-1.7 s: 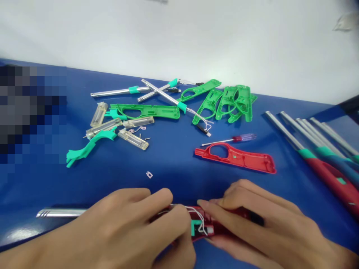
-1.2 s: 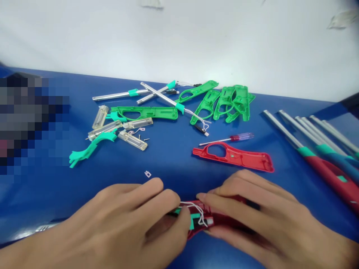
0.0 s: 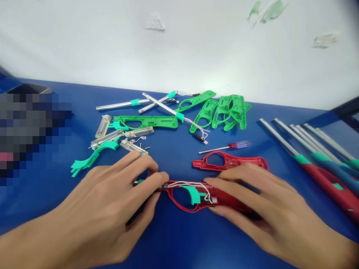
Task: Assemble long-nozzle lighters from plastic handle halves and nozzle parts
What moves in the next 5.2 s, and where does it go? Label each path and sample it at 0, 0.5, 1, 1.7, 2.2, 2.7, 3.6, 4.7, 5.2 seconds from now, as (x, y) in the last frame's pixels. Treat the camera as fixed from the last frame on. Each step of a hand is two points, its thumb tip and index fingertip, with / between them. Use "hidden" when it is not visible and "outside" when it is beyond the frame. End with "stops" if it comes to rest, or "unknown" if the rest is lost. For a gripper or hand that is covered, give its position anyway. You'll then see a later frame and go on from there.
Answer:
red lighter handle half with metal nozzle and green trigger: (191, 194) (189, 201) (189, 202) (188, 201) (188, 203) stops
clear plastic fuel tank: (135, 149) (135, 149) (135, 149) (135, 149) (135, 149) (135, 149) (148, 159) (196, 178) (205, 182)
small white plastic clip: (149, 181) (149, 181) (149, 181) (149, 181) (149, 181) (149, 181) (149, 181) (149, 181) (181, 175)
left hand: (154, 187)/(168, 183) (157, 201)/(177, 192) (152, 202)/(174, 198) (149, 195)/(178, 194) (154, 196)/(176, 196) (124, 149)/(139, 154) (135, 153)/(143, 160) (148, 170)/(147, 181) (152, 174)/(179, 179)
right hand: (219, 205)/(208, 186) (221, 215)/(200, 189) (219, 215)/(196, 194) (218, 209)/(196, 197) (220, 223)/(201, 195) (238, 180)/(221, 176) (212, 187)/(195, 183) (212, 187)/(207, 186) (220, 180)/(217, 187)

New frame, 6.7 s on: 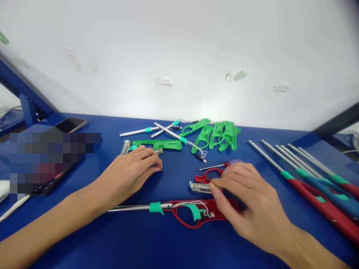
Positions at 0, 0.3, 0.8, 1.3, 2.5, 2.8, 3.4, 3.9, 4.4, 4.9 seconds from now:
clear plastic fuel tank: (204, 188) (202, 183) (203, 192) (199, 196) (197, 201) (192, 202) (186, 212) (185, 214) (216, 178) (231, 221)
small white plastic clip: hidden (169, 175) (177, 185) (182, 202) (181, 202) (178, 203) (174, 208) (171, 210) (206, 173) (216, 214)
left hand: (158, 165)/(159, 170) (168, 171)/(168, 175) (177, 181)/(182, 174) (178, 195)/(192, 188) (186, 195)/(174, 197) (183, 191)/(160, 199) (175, 206)/(150, 210) (171, 211)/(145, 212) (173, 194)/(176, 195) (196, 194)/(210, 208)
right hand: (214, 186)/(211, 191) (217, 185)/(206, 184) (219, 188)/(204, 185) (216, 190)/(201, 188) (208, 203)/(200, 200) (213, 208)/(196, 196) (206, 220)/(187, 205) (210, 223)/(189, 216) (228, 192)/(216, 185) (237, 205)/(244, 234)

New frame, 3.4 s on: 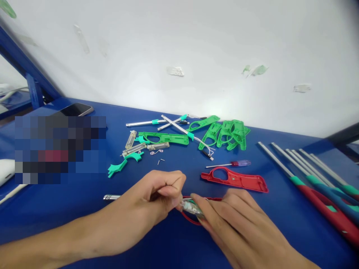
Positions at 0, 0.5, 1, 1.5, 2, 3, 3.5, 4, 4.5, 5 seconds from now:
red lighter handle half with metal nozzle and green trigger: (194, 209) (194, 209) (194, 209) (198, 209) (193, 206) (198, 204) (198, 203) (200, 204) stops
clear plastic fuel tank: (194, 208) (190, 209) (226, 176) (239, 221) (232, 224) (231, 224) (229, 224) (233, 204) (229, 196) (228, 194)
small white plastic clip: (182, 203) (180, 205) (216, 170) (222, 213) hidden hidden hidden (221, 205) (216, 194) (215, 192)
left hand: (183, 201)/(158, 203) (180, 205)/(152, 204) (182, 189)/(184, 190) (203, 191)/(217, 206) (191, 195)/(207, 208) (209, 190)/(211, 199) (210, 185)/(215, 191) (211, 189)/(218, 191) (209, 188)/(219, 192) (208, 188)/(217, 192)
right hand: (215, 218)/(195, 201) (217, 221)/(194, 212) (238, 192)/(227, 183) (246, 206)/(252, 236) (238, 213)/(240, 233) (243, 210)/(241, 231) (238, 211)/(226, 221) (247, 192)/(242, 218) (239, 189)/(232, 205) (239, 188)/(224, 195)

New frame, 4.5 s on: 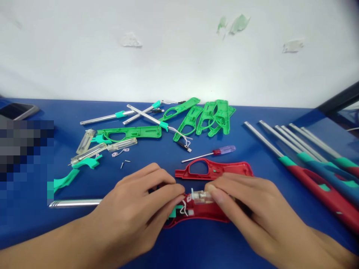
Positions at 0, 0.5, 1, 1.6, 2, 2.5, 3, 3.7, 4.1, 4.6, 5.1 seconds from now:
clear plastic fuel tank: (205, 197) (202, 196) (199, 197) (200, 197) (200, 196) (198, 197) (199, 196) (197, 196) (197, 197) (201, 196) (205, 195)
left hand: (177, 194)/(189, 197) (176, 193)/(188, 197) (170, 190)/(184, 196) (173, 190)/(184, 196) (173, 190)/(182, 198) (168, 188)/(182, 198) (174, 190)/(180, 196) (171, 191)/(180, 197) (169, 192)/(179, 198) (175, 193)/(183, 194) (174, 194)/(189, 194)
right hand: (216, 189)/(209, 208) (214, 189)/(200, 197) (209, 194)/(200, 201) (210, 196)/(202, 203) (212, 197)/(205, 205) (207, 200)/(200, 201) (207, 198)/(200, 199) (209, 196)/(199, 200) (208, 197)/(197, 196) (214, 194)/(203, 205) (211, 187)/(202, 193)

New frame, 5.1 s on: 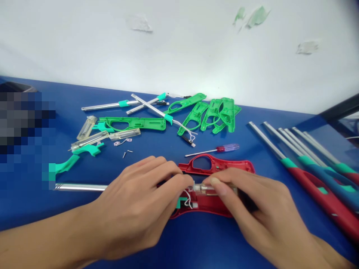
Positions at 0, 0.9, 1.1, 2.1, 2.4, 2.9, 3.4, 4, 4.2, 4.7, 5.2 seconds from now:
clear plastic fuel tank: (209, 189) (209, 194) (209, 195) (207, 190) (209, 187) (212, 188) (205, 191) (206, 193) (206, 195) (202, 195) (201, 198)
right hand: (216, 182)/(206, 187) (215, 181)/(215, 201) (214, 182)/(214, 201) (215, 187)/(207, 189) (216, 185)/(205, 183) (212, 188)/(205, 184) (213, 192)/(203, 187) (225, 190)/(198, 189) (222, 192)/(195, 190) (220, 201)/(196, 192) (220, 202)/(199, 198)

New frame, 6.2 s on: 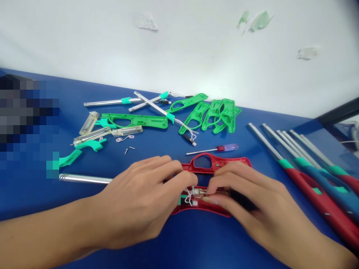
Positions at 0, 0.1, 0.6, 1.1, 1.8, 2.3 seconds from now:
left hand: (178, 185)/(190, 190) (178, 185)/(191, 189) (175, 189)/(193, 195) (174, 197)/(193, 205) (167, 207)/(180, 221) (168, 206)/(178, 217)

